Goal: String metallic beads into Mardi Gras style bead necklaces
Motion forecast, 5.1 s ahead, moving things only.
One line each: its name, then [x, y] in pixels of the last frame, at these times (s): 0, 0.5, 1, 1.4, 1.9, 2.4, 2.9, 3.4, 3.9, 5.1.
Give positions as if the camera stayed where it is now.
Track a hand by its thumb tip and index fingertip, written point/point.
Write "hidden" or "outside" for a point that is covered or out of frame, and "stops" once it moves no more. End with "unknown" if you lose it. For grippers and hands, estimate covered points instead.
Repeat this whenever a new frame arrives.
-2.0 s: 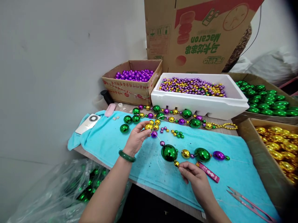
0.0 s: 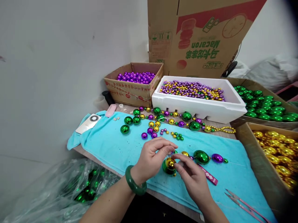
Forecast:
long beading needle: [171, 154] [170, 144] [220, 119] [242, 129] [270, 141] outside [215, 144] [191, 148] [181, 147] [173, 146]
large green bead: [167, 167] [164, 171] [183, 175] [183, 171] [174, 157] [167, 147] [161, 139] stops
medium gold bead: [171, 164] [168, 174] [196, 172] [187, 168] [172, 160] [161, 155] stops
small purple bead: [164, 161] [160, 174] hidden hidden hidden hidden hidden [159, 148] stops
small green bead: hidden hidden hidden hidden hidden hidden hidden [169, 123] [161, 124] [184, 158]
left hand: [172, 145]/[176, 148] [166, 140]/[166, 127] [196, 187]/[193, 169] [195, 177]/[198, 169] [157, 154]/[165, 158] [167, 143]/[168, 141] [184, 139]/[183, 140] [168, 123]/[170, 120] [160, 125]/[162, 121] [148, 134]/[147, 130]
right hand: [175, 164]/[172, 159] [176, 162]/[174, 163] [208, 156]/[204, 153] [236, 163]/[234, 161] unknown

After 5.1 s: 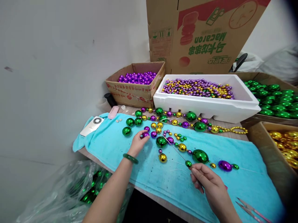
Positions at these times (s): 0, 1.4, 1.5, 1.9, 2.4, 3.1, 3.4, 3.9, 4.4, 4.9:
long beading needle: [176, 150] [172, 154] [172, 154] [175, 157] [177, 157] [178, 158] [179, 158] [180, 157] [178, 157] [187, 157]
medium purple bead: [145, 135] [154, 138] [157, 140] [164, 145] [168, 147] [171, 147] [172, 147] [172, 146] [172, 148] [183, 151]
left hand: [150, 136]/[149, 132] [154, 139]/[155, 133] [157, 142]/[159, 135] [164, 149]/[167, 139] [171, 154]/[173, 140] [173, 153]/[176, 140] [173, 152]/[176, 140] [176, 154]/[176, 140] [176, 154]/[176, 141] [171, 131]/[173, 132]

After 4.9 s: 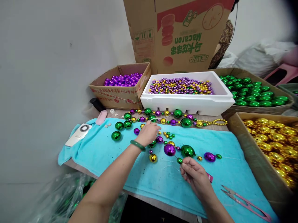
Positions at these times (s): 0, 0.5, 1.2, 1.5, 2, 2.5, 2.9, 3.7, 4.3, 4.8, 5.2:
long beading needle: [174, 155] [179, 150] [165, 146] [163, 148] [150, 144] [156, 146] [151, 150] [149, 155] [154, 155] [151, 152] [164, 150]
small green bead: [180, 160] [187, 159] [180, 161] [179, 163] [164, 159] [167, 160] [165, 163] [163, 169] [165, 166] [167, 175] hidden
medium purple bead: [169, 150] [177, 147] [166, 148] [163, 150] [156, 152] [160, 153] [157, 157] [154, 163] [158, 161] [162, 170] [159, 184]
small gold bead: hidden [161, 126] [147, 131] [144, 133] [151, 146] [157, 146] [152, 151] [149, 156] [155, 155] hidden hidden
large green bead: [116, 136] [116, 136] [116, 136] [116, 136] [116, 136] [116, 136] [122, 138] [127, 139] [141, 151] [153, 160] [159, 173]
left hand: [158, 131]/[161, 131] [162, 129]/[164, 128] [146, 133]/[150, 128] [142, 134]/[146, 128] [151, 149]/[152, 143] [120, 137]/[117, 131] [118, 135]/[124, 134] [121, 136]/[131, 135] [140, 156]/[138, 141] [150, 149]/[155, 146] [175, 171]/[186, 162]
right hand: [181, 163]/[182, 165] [190, 162]/[189, 162] [183, 166]/[183, 167] [181, 166]/[182, 169] [164, 161]/[169, 165] [169, 162]/[172, 166] [166, 166]/[169, 170] [165, 171]/[168, 176] [165, 169]/[168, 169] [168, 177]/[166, 165] [172, 177]/[170, 169]

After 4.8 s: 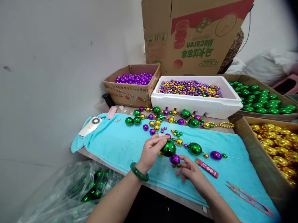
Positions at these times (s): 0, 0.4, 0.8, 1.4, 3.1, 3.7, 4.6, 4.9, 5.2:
long beading needle: [166, 142] [179, 141] [192, 139] [220, 136] hidden hidden [178, 143] stops
medium purple bead: [175, 160] [175, 166] [177, 174] [167, 173] [138, 139] stops
large green bead: [169, 149] [177, 158] [183, 176] [175, 161] hidden [152, 143] stops
left hand: [166, 140]/[170, 138] [193, 156]/[203, 149] [196, 153]/[209, 152] [188, 171]/[185, 161] [150, 152]/[153, 150] [160, 131]/[159, 132] [168, 126]/[169, 124] [167, 125]/[169, 124] [170, 127]/[171, 124]
right hand: [178, 168]/[175, 158] [188, 162]/[186, 156] [184, 163]/[182, 164] [206, 145]/[203, 146] unknown

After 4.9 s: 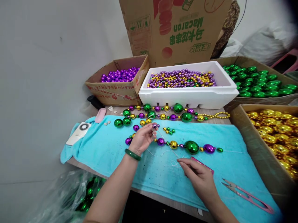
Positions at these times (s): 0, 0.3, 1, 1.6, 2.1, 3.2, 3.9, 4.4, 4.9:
long beading needle: [168, 144] [169, 146] [171, 141] [168, 143] [170, 147] [184, 137] [174, 140] [173, 143] [180, 141]
small purple bead: [155, 126] [158, 129] [180, 154] [179, 157] [180, 157] [195, 154] [187, 156] [185, 158] [190, 155]
medium gold bead: hidden hidden [151, 124] [151, 128] [157, 134] [190, 147] [181, 149] [179, 150] [184, 147]
small green bead: hidden hidden hidden hidden hidden hidden [158, 124] [164, 135] [177, 139]
left hand: [153, 126]/[156, 124] [156, 128]/[158, 125] [153, 128]/[153, 123] [152, 131]/[152, 123] [159, 140]/[156, 125] [176, 133]/[177, 133] [156, 122]/[160, 121] [164, 129]/[170, 131] [139, 121]/[139, 121]
right hand: [180, 164]/[177, 162] [180, 162]/[177, 161] [183, 159]/[180, 158] [183, 163]/[180, 162] [183, 163]/[181, 162] [197, 158]/[196, 162] [190, 160]/[189, 165] [188, 161]/[188, 166] [193, 158]/[192, 163]

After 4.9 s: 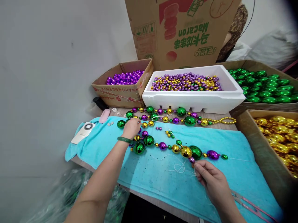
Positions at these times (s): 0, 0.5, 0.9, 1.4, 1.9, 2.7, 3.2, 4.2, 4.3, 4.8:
long beading needle: [182, 145] [176, 146] [171, 146] [170, 147] [170, 147] [170, 147] [170, 147] [176, 144] [181, 136] [183, 132]
small purple bead: [192, 160] [188, 160] [184, 162] [183, 164] [183, 163] [182, 163] [180, 161] [172, 161] stops
medium gold bead: [186, 152] [182, 152] [177, 153] [176, 155] [176, 155] [176, 155] [175, 153] [167, 164] stops
small green bead: [179, 143] [175, 143] [169, 145] [169, 147] [169, 147] [168, 147] [169, 146] [172, 170] stops
medium purple bead: [144, 134] [149, 128] [152, 129] [153, 130] [153, 130] [153, 131] [163, 139] [178, 172] stops
left hand: [141, 123]/[142, 123] [153, 131]/[154, 128] [150, 128]/[153, 125] [151, 129]/[152, 125] [151, 129]/[152, 125] [151, 130]/[151, 126] [166, 144]/[163, 134] [165, 139]/[173, 132] [169, 141]/[173, 132] [169, 135]/[171, 135]
right hand: [195, 164]/[195, 169] [192, 163]/[191, 167] [186, 165]/[187, 171] [186, 167]/[187, 174] [187, 167]/[188, 174] [185, 167]/[187, 174] [182, 164]/[181, 165] [183, 167]/[181, 165] [189, 165]/[186, 162] [194, 164]/[192, 160]

